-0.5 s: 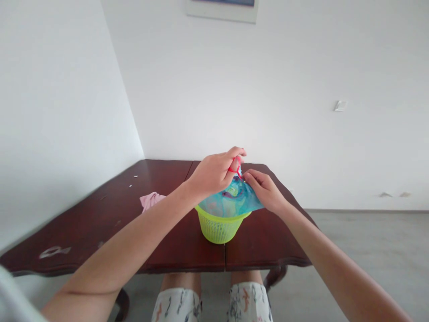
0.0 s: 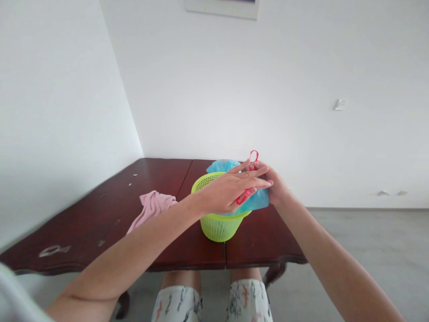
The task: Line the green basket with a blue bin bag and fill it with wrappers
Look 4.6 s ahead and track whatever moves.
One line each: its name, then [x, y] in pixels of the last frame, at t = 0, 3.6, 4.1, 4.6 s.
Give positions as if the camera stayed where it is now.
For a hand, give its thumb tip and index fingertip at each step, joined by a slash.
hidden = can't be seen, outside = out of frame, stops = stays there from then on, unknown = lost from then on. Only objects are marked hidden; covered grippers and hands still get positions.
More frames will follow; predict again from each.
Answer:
blue drawstring bin bag: [251, 199] [234, 169] stops
pink towel: [153, 207] hidden [210, 287] [246, 272]
right hand: [253, 164]/[252, 171] [207, 308]/[211, 290] [230, 269]/[199, 269] [255, 259]/[254, 252]

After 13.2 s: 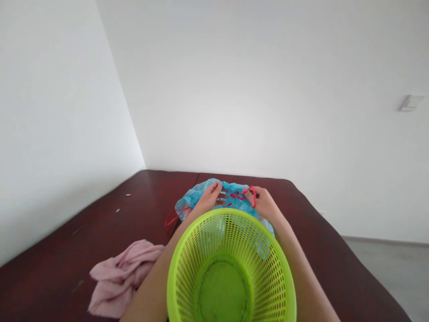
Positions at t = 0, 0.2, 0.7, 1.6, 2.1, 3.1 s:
right hand: [242, 189]/[246, 199] [240, 192]/[243, 194] [251, 188]/[252, 193] [269, 184]/[272, 186] [294, 185]/[296, 188] [257, 190]/[266, 175]

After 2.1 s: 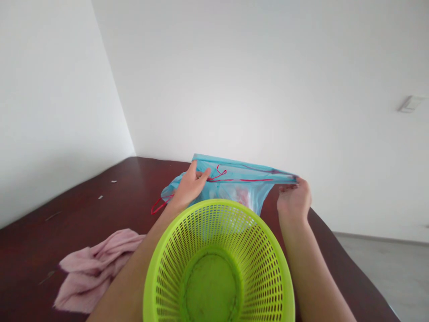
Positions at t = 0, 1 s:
left hand: [212, 170]/[205, 166] [211, 171]/[206, 175]
right hand: [294, 177]/[295, 180] [254, 181]/[265, 166]

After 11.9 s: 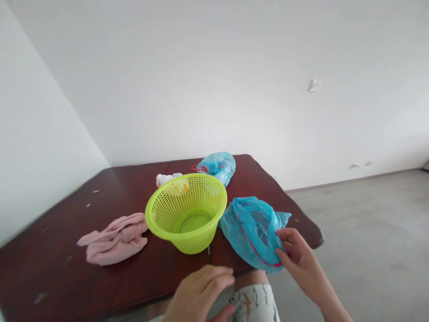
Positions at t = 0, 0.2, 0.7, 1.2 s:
blue drawstring bin bag: [253, 229] [251, 244] [247, 243] [239, 265]
left hand: [225, 316]/[232, 289] [264, 304]/[261, 258] [255, 272]/[260, 261] [202, 253]/[212, 256]
right hand: [274, 247]/[276, 235] [260, 291]/[257, 258] [254, 276]/[253, 240] [276, 281]/[280, 281]

